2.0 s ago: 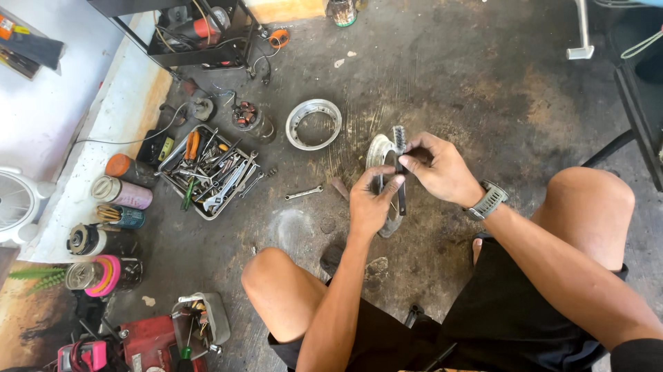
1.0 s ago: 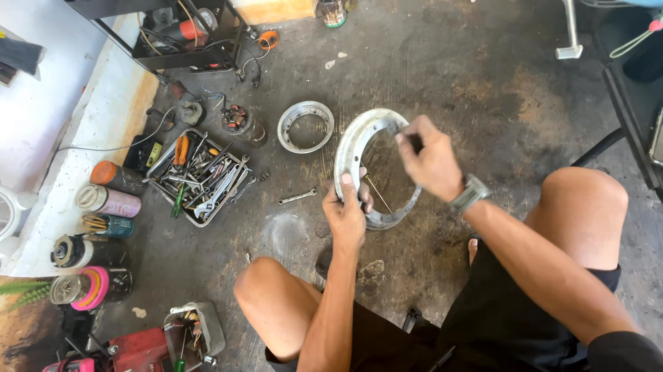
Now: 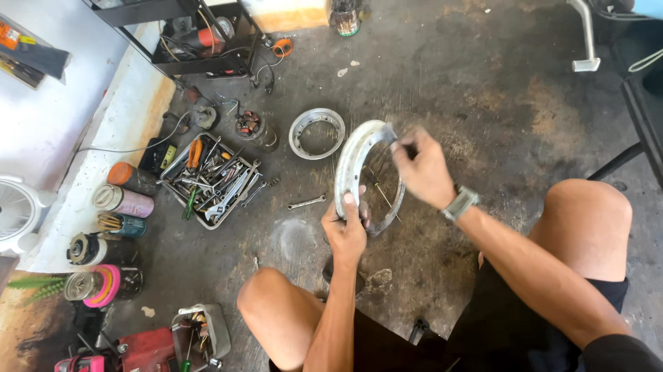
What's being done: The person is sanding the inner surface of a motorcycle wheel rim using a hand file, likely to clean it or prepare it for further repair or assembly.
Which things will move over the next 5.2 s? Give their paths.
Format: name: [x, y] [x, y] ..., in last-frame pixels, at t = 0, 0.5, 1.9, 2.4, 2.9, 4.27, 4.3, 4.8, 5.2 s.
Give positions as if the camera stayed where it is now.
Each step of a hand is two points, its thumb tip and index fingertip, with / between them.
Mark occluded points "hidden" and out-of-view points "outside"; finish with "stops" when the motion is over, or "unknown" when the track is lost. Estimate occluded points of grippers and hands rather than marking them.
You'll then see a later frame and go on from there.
silver metal wheel rim half: [369, 177] [368, 182] [355, 191] [364, 192] [361, 195] [365, 194] stops
small black-handled wire brush: [408, 150] [400, 159] [384, 162] [385, 160] [389, 154] [398, 138] [399, 140] [395, 143] [385, 160]
left hand: [347, 197]/[364, 189] [348, 198]/[366, 193] [335, 197]/[356, 199] [338, 196]/[358, 195] [338, 194]/[357, 194] [334, 193]/[356, 194] [334, 193]/[356, 194] [331, 189]/[354, 190] [334, 195]/[357, 196]
right hand: [395, 148]/[398, 146] [384, 157]/[387, 155] [367, 168]/[371, 164] [356, 171]/[362, 169] [368, 168]/[372, 170] [373, 157]/[385, 159] [377, 152]/[389, 154] [377, 154]/[388, 156] [366, 177]/[376, 177]

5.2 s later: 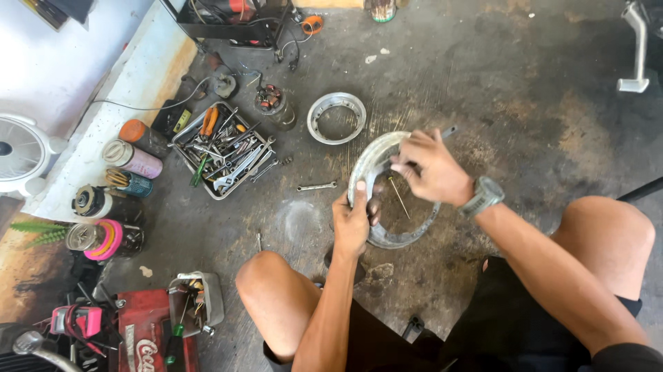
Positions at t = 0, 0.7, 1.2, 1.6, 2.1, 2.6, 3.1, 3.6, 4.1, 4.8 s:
silver metal wheel rim half: [394, 188] [391, 187] [389, 184] [386, 182] [377, 183] [362, 194] [351, 186] [356, 174] [366, 169] [375, 171]
small black-handled wire brush: [416, 151] [434, 137] [436, 133] [435, 130] [432, 134] [416, 143] [413, 141] [420, 135] [413, 139] [411, 140]
left hand: [359, 180]/[382, 185] [360, 182]/[383, 184] [357, 182]/[379, 184] [348, 178]/[372, 180] [343, 182]/[362, 190] [336, 197]/[353, 206] [335, 200]/[342, 205] [340, 193]/[345, 198] [336, 187]/[348, 195] [346, 187]/[355, 196]
right hand: [392, 166]/[404, 168] [406, 145]/[416, 147] [412, 142]/[423, 144] [398, 143]/[410, 150] [396, 148]/[401, 151] [384, 161]/[391, 166] [381, 160]/[389, 166] [390, 151]/[391, 158] [391, 147]/[398, 149] [398, 141]/[404, 138]

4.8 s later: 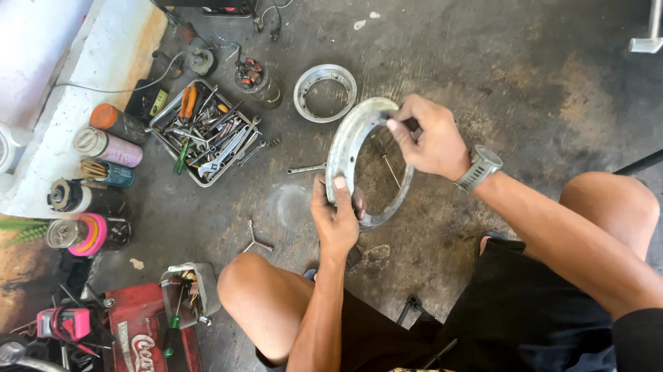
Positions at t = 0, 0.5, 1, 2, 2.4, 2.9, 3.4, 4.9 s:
silver metal wheel rim half: [368, 161] [370, 158] [371, 159] [362, 162] [365, 164] [368, 164] [369, 171] [378, 178]
small black-handled wire brush: [406, 124] [407, 123] [404, 134] [403, 137] [394, 148] [388, 156] [400, 142] [416, 120]
left hand: [336, 181]/[347, 190] [335, 176]/[346, 184] [338, 177]/[350, 187] [341, 180]/[351, 192] [334, 177]/[348, 187] [334, 176]/[347, 182] [337, 174]/[356, 177] [340, 171]/[366, 163]
right hand: [391, 125]/[398, 122] [385, 123]/[392, 123] [384, 129]/[391, 132] [387, 140]/[390, 137] [377, 146]/[382, 149] [372, 155]/[375, 158] [377, 147]/[385, 148] [383, 135]/[401, 137]

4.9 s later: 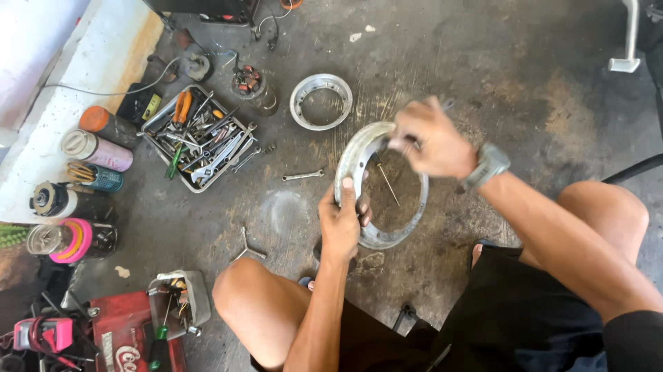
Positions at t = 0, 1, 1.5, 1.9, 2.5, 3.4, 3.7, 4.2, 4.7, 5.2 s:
silver metal wheel rim half: [380, 184] [378, 182] [379, 179] [382, 180] [377, 178] [378, 179] [378, 180] [369, 175] [373, 182] [373, 183]
small black-handled wire brush: [416, 128] [420, 131] [421, 128] [406, 144] [420, 129] [405, 141] [400, 144] [402, 147] [419, 136] [424, 123]
left hand: [343, 176]/[368, 169] [342, 177]/[365, 168] [342, 177]/[366, 169] [342, 180]/[365, 170] [341, 180]/[362, 169] [346, 183]/[360, 171] [344, 184]/[364, 176] [344, 183]/[361, 193] [357, 189]/[368, 206] [369, 193]/[368, 184]
right hand: [384, 142]/[402, 145] [390, 138]/[404, 139] [393, 136]/[407, 136] [381, 150]/[393, 151] [394, 136]/[407, 136] [383, 151]/[393, 153] [381, 158]/[390, 162] [381, 163]/[394, 167] [390, 149]/[403, 149] [396, 139]/[408, 142]

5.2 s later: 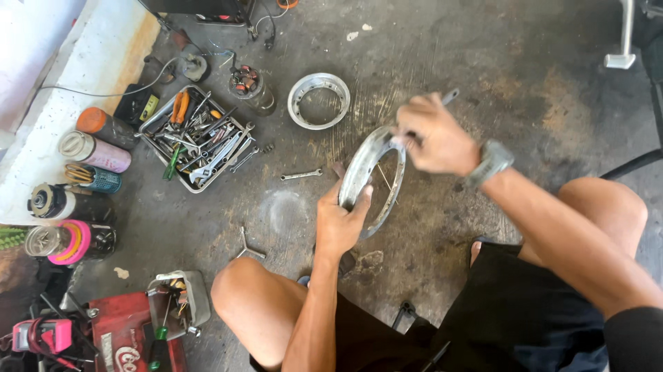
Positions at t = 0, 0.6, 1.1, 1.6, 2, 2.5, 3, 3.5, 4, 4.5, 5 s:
silver metal wheel rim half: [370, 182] [369, 187] stops
small black-handled wire brush: [420, 122] [401, 137] [397, 141] [394, 146] [406, 130] [401, 128] [403, 129] [400, 136] stops
left hand: [366, 192]/[365, 183] [366, 195]/[364, 191] [367, 198]/[363, 202] [369, 200]/[364, 198] stops
right hand: [393, 138]/[405, 140] [381, 156]/[391, 159] [372, 163]/[381, 165] [374, 168]/[383, 171] [389, 149]/[403, 144] [385, 145]/[396, 142] [386, 146]/[394, 147] [379, 152]/[387, 149] [375, 159]/[380, 163] [373, 160]/[384, 162] [373, 160]/[376, 158]

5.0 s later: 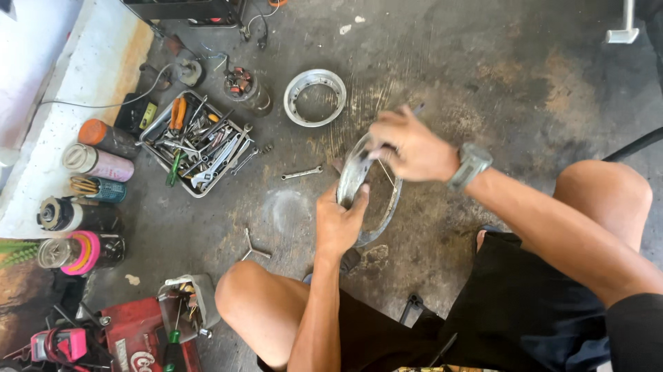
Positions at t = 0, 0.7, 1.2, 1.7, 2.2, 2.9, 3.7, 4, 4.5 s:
small black-handled wire brush: [392, 132] [398, 125] [403, 118] [404, 116] [405, 116] [398, 124] [403, 118] [403, 125] [398, 129]
left hand: [363, 192]/[361, 189] [364, 192]/[365, 187] [365, 195]/[367, 188] [361, 192]/[368, 188] [361, 192]/[368, 189] [363, 193]/[368, 194] [363, 192]/[368, 202] [364, 194]/[368, 203] [361, 197]/[366, 196]
right hand: [369, 154]/[372, 153] [379, 138]/[381, 139] [384, 131]/[390, 131] [384, 134]/[394, 135] [382, 135]/[394, 133] [377, 140]/[381, 141] [375, 143]/[389, 143] [379, 144]/[393, 143] [381, 146]/[388, 142]

